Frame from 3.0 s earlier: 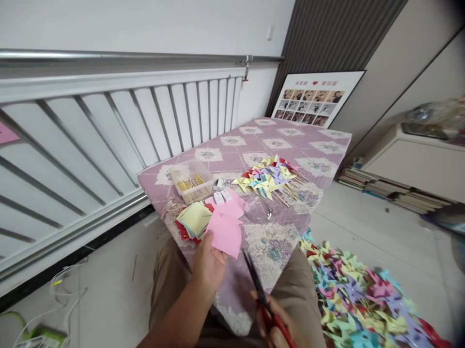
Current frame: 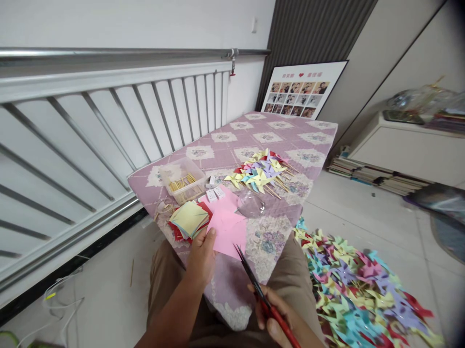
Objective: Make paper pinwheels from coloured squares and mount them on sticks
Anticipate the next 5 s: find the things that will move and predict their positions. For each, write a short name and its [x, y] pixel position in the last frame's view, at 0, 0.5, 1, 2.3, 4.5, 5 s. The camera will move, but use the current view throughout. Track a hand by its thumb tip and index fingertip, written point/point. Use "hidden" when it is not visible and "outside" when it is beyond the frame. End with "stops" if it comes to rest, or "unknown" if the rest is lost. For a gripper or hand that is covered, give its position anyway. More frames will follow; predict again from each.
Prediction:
pink paper square: [228, 233] [234, 237] [234, 237] [233, 234] [230, 235] [205, 225]
red-handled scissors: [262, 298] [264, 297] [264, 296] [262, 295] hidden [263, 288]
left hand: [216, 228]/[219, 222] [223, 231]/[224, 224] [224, 231]/[226, 226] [231, 239]/[229, 237] [227, 238]/[225, 238] [202, 230]/[201, 230]
right hand: [272, 321]/[247, 299] [271, 316]/[248, 287] [271, 313]/[248, 289] [269, 312]/[246, 290] unknown

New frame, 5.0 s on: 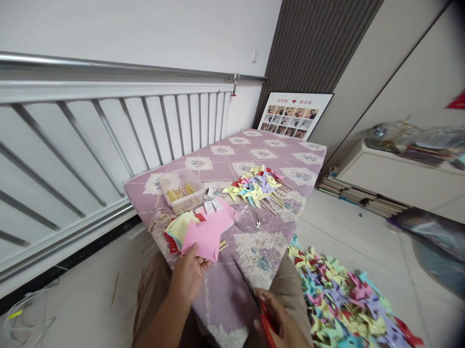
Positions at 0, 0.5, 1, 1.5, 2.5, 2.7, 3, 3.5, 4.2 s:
pink paper square: [203, 238] [221, 267] [223, 266] [223, 265] [225, 266] [226, 273] [226, 281] [220, 268] [221, 257]
red-handled scissors: [260, 308] [251, 249] [251, 245] [248, 246] [252, 250] stops
left hand: [201, 244]/[199, 244] [217, 268]/[216, 265] [217, 267]/[218, 262] [217, 265]/[217, 260] [204, 254]/[220, 250] [206, 253]/[223, 253] [218, 265]/[226, 264] [212, 261]/[216, 255] [212, 254]/[219, 249]
right hand: [259, 309]/[255, 288] [254, 257]/[252, 243] [255, 253]/[253, 241] [253, 256]/[251, 244] [233, 269]/[237, 255] [233, 273]/[236, 260] [232, 279]/[232, 262] [244, 268]/[247, 256] [229, 284]/[228, 267]

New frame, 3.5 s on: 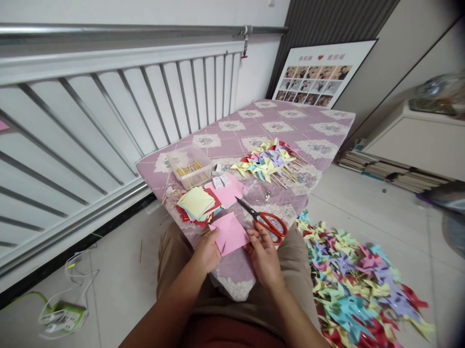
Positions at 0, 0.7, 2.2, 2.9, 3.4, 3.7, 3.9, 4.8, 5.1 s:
left hand: [222, 228]/[226, 224] [222, 222]/[228, 218] [231, 230]/[229, 228] [223, 227]/[228, 224] [232, 238]/[233, 236] unknown
right hand: [252, 234]/[256, 225] [238, 247]/[237, 233] [238, 247]/[236, 240] [238, 248]/[235, 248] [236, 250]/[232, 252] [236, 244]/[233, 249] [235, 242]/[236, 248] stops

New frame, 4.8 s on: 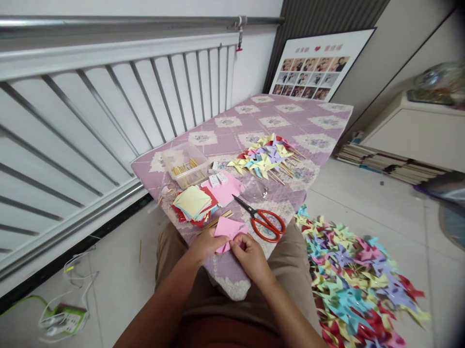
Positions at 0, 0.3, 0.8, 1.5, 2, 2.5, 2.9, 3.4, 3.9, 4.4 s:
pink paper square: [228, 233] [228, 233] [232, 241] [232, 249] [237, 236] [236, 234] [233, 233] [230, 232] stops
left hand: [227, 240]/[229, 237] [226, 240]/[228, 239] [225, 243]/[230, 235] [222, 252]/[223, 250] [222, 223]/[226, 221] [233, 235]/[234, 228] [232, 232]/[234, 222] [229, 228]/[230, 222] [228, 228]/[232, 222] [226, 228]/[227, 223]
right hand: [231, 240]/[236, 249] [231, 240]/[236, 248] [248, 229]/[250, 222] [228, 251]/[224, 246] [235, 236]/[233, 231] [233, 234]/[231, 229] [244, 226]/[240, 232] [248, 232]/[247, 231] [239, 240]/[243, 232] [252, 230]/[252, 226]

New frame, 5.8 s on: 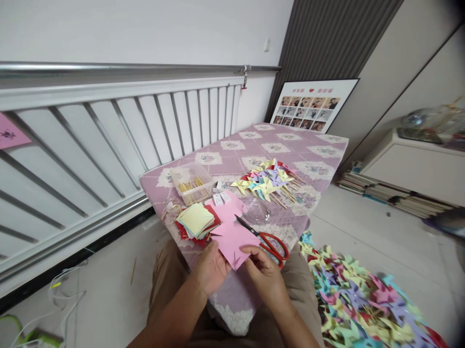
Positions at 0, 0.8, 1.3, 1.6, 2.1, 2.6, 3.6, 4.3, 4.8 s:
pink paper square: [235, 242] [232, 240] [228, 241] [227, 243] [225, 243] [224, 245] [227, 245] [230, 247] [230, 249]
right hand: [244, 257]/[241, 250] [244, 255]/[239, 251] [247, 253]/[244, 245] [248, 249]/[245, 240] [239, 260]/[231, 249] [233, 263]/[226, 256] [236, 258]/[233, 259] [238, 254]/[239, 264] [238, 254]/[239, 264]

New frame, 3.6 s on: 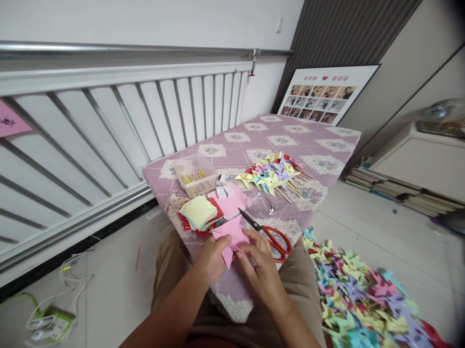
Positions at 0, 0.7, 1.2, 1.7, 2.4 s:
pink paper square: [231, 239] [234, 240] [234, 243] [235, 241] [236, 253]
left hand: [234, 236]/[237, 229] [241, 241]/[240, 231] [243, 244]/[237, 228] unknown
right hand: [240, 252]/[237, 253] [242, 248]/[243, 257] [242, 248]/[243, 258] [256, 245]/[255, 240] [258, 269]/[247, 263]

